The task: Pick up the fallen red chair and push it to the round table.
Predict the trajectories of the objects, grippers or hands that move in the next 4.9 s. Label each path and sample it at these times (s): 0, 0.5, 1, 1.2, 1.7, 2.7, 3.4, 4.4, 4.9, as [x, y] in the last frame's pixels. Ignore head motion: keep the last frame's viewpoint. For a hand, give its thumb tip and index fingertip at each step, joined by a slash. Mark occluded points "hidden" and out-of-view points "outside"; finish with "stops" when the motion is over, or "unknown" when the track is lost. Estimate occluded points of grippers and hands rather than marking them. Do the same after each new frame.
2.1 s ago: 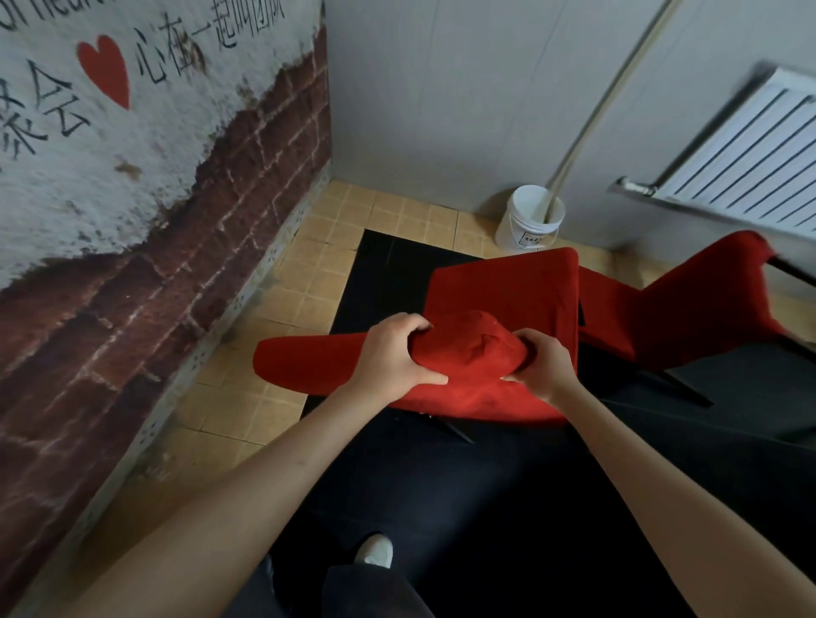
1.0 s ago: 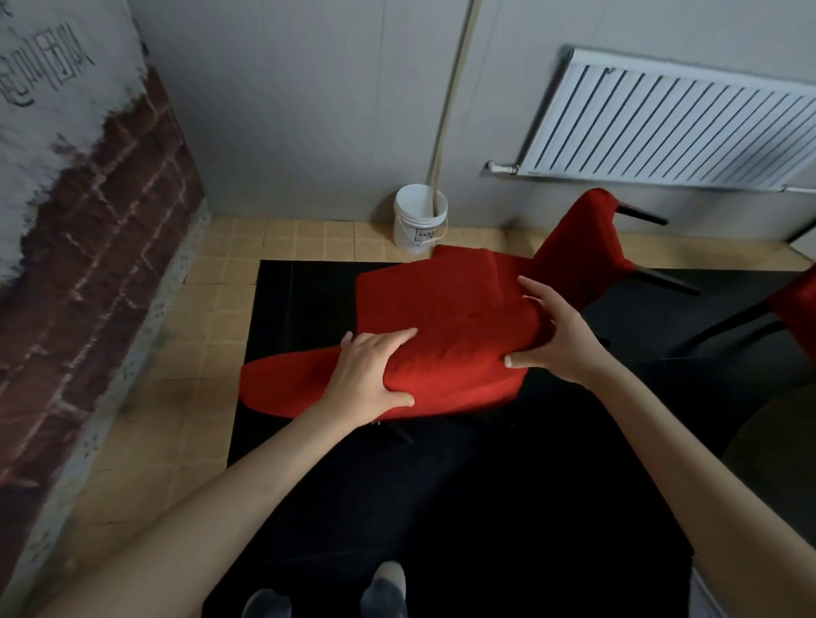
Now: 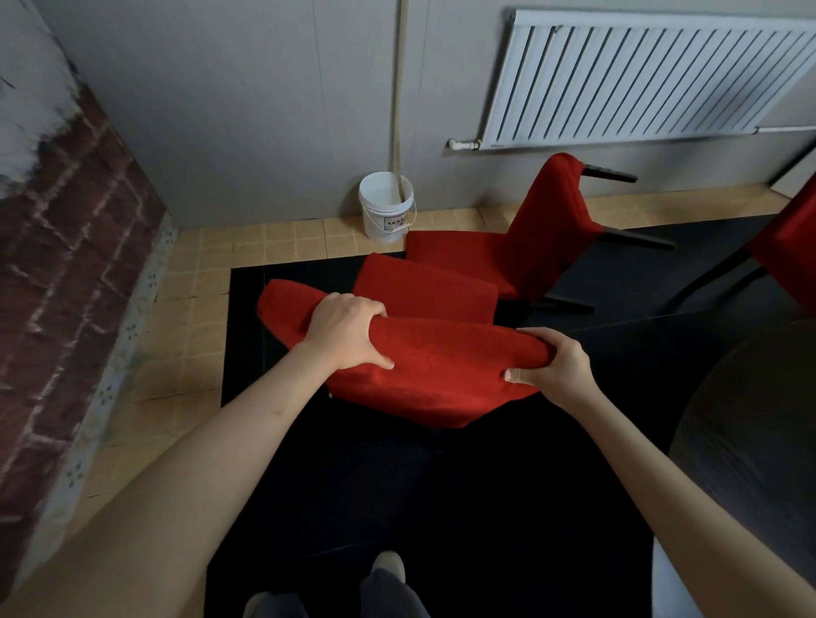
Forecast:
red fabric-covered chair: [423, 347] [414, 366] [347, 398] [302, 416] [150, 492] [17, 579] [194, 425] stops
left hand: [400, 366]/[384, 322] [386, 393]/[370, 347] [312, 430]/[295, 376] [259, 459]/[242, 405] [81, 565]/[60, 510] [6, 611]/[4, 507] [376, 329]/[363, 284] [450, 201]/[441, 184] [468, 217]/[453, 209]
right hand: [498, 379]/[512, 332] [492, 405]/[504, 359] [425, 430]/[439, 380] [381, 450]/[396, 392] [240, 514]/[260, 438] [196, 578]/[249, 433] [437, 366]/[459, 309] [499, 221]/[516, 211] [505, 225]/[517, 220]

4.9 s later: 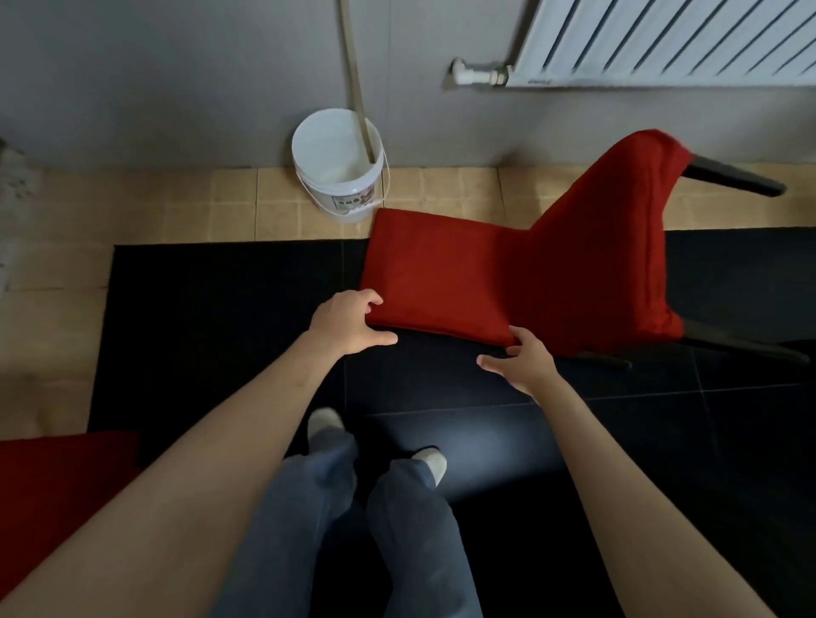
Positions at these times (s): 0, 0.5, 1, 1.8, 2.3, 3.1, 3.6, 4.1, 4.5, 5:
red fabric-covered chair: [555, 268] [555, 268] [511, 286] [511, 286] [509, 285] [509, 292] [500, 306] [487, 321] [470, 339] [454, 356]
left hand: [397, 338]/[380, 298] [411, 326]/[392, 307] [420, 324]/[391, 312] [428, 310]/[386, 314] [428, 312]/[386, 313] [427, 318]/[385, 318] [416, 332]/[371, 331] [401, 342]/[351, 341] [374, 348]/[323, 342] [349, 359]/[292, 350]
right hand: [475, 355]/[509, 326] [457, 333]/[482, 323] [455, 326]/[485, 325] [458, 317]/[495, 326] [457, 317]/[496, 327] [457, 323]/[495, 330] [447, 337]/[487, 345] [436, 349]/[481, 361] [411, 358]/[456, 376] [388, 374]/[437, 396]

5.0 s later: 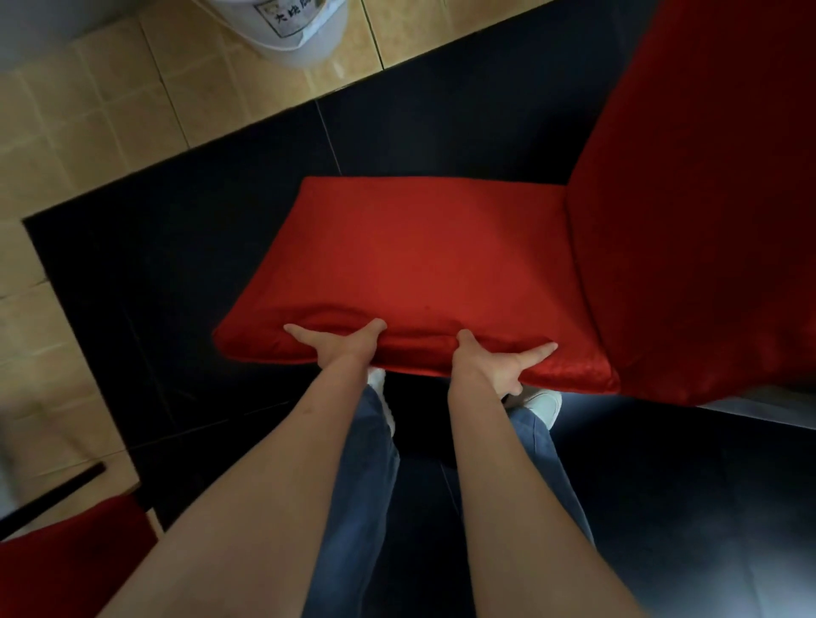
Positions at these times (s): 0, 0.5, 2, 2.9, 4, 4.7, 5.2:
red fabric-covered chair: [580, 274] [578, 276] [620, 154] [488, 179] [489, 152] hidden hidden
left hand: [384, 320]/[288, 329] [361, 303]/[260, 304] [369, 215]/[267, 238] [249, 323]/[228, 244] [195, 289]/[166, 235] [98, 267]/[50, 185] unknown
right hand: [458, 330]/[554, 347] [443, 316]/[541, 338] [470, 207]/[568, 208] [315, 312]/[318, 220] [317, 280]/[338, 214] [427, 296]/[458, 157] unknown

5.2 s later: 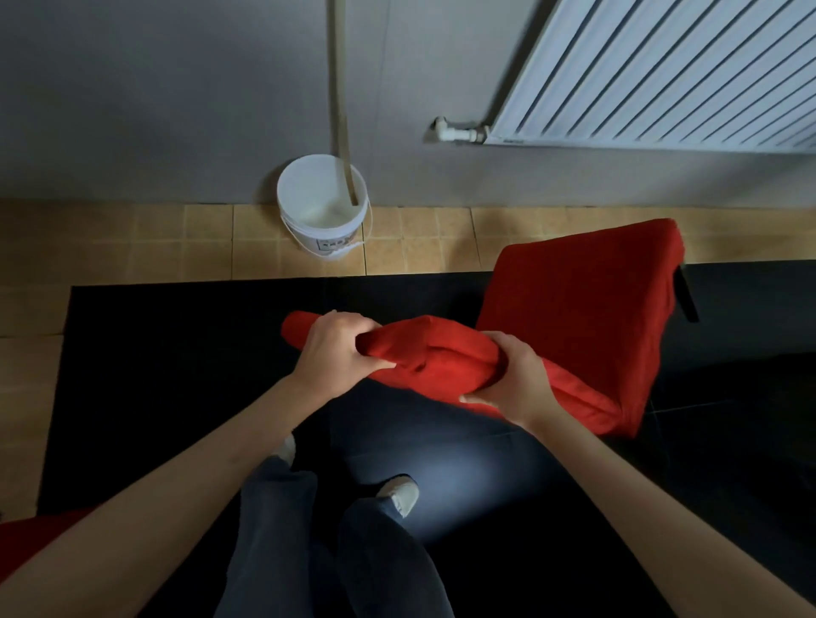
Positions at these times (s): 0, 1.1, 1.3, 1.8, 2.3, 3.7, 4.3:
red fabric-covered chair: [529, 350] [707, 429] [778, 452] outside outside [759, 541] [589, 502]
left hand: [396, 362]/[385, 338] [611, 433]/[592, 395] [725, 472]/[717, 424] [727, 493]/[713, 444] [761, 458]/[744, 390] [581, 508]/[579, 436] [474, 512]/[475, 420]
right hand: [457, 401]/[470, 340] [672, 457]/[686, 405] [775, 491]/[792, 442] outside outside outside outside/[711, 565]

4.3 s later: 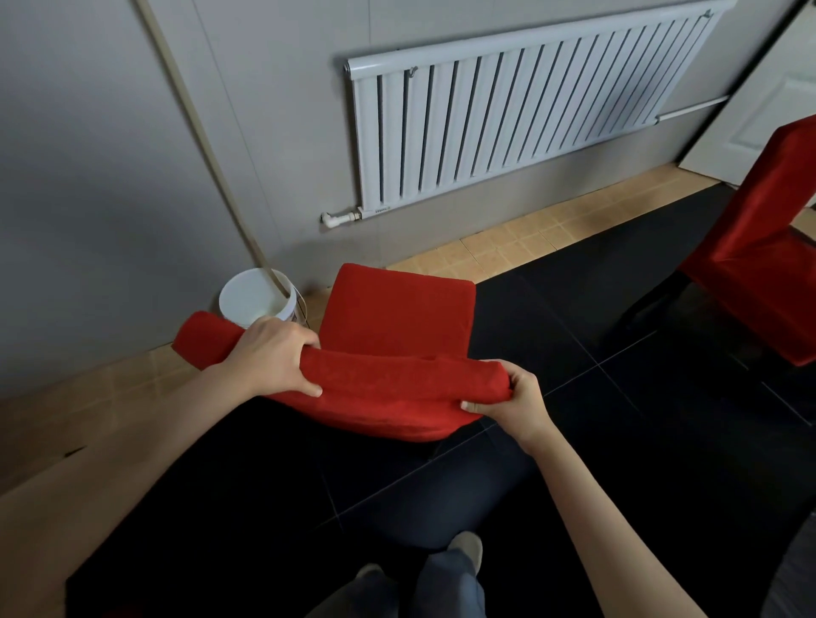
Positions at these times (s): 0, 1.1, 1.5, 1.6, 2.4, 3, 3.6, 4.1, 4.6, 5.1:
red fabric-covered chair: [389, 361] [354, 378] stops
left hand: [328, 389]/[320, 346] [481, 344]/[481, 300] [644, 270]/[635, 228] [667, 258]/[657, 219] [716, 175]/[717, 156] [773, 117]/[780, 100] [793, 71]/[809, 54] outside outside outside
right hand: [456, 412]/[468, 368] [568, 393]/[588, 342] [695, 304]/[714, 264] [714, 288]/[731, 254] [766, 211]/[790, 202] [802, 153]/outside outside outside outside outside

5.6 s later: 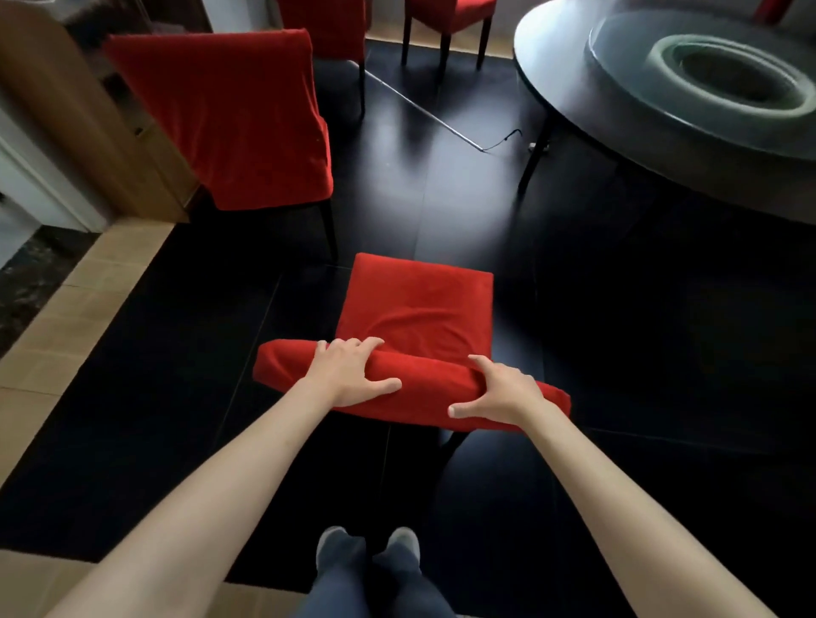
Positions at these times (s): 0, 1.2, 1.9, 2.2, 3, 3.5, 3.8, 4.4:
red fabric-covered chair: [414, 354] [430, 385] [451, 357] [467, 340] [524, 283] [545, 264] [555, 254] [560, 248]
left hand: [400, 380]/[380, 339] [367, 421]/[367, 376] [407, 361]/[407, 328] [434, 328]/[431, 302] [533, 237]/[519, 225] [564, 207]/[548, 200] [576, 194]/[560, 188] [582, 185]/[567, 181]
right hand: [443, 410]/[468, 356] [396, 467]/[453, 430] [433, 402]/[486, 381] [459, 367]/[507, 352] [552, 270]/[587, 266] [581, 238]/[612, 236] [593, 225]/[623, 222] [597, 217]/[628, 214]

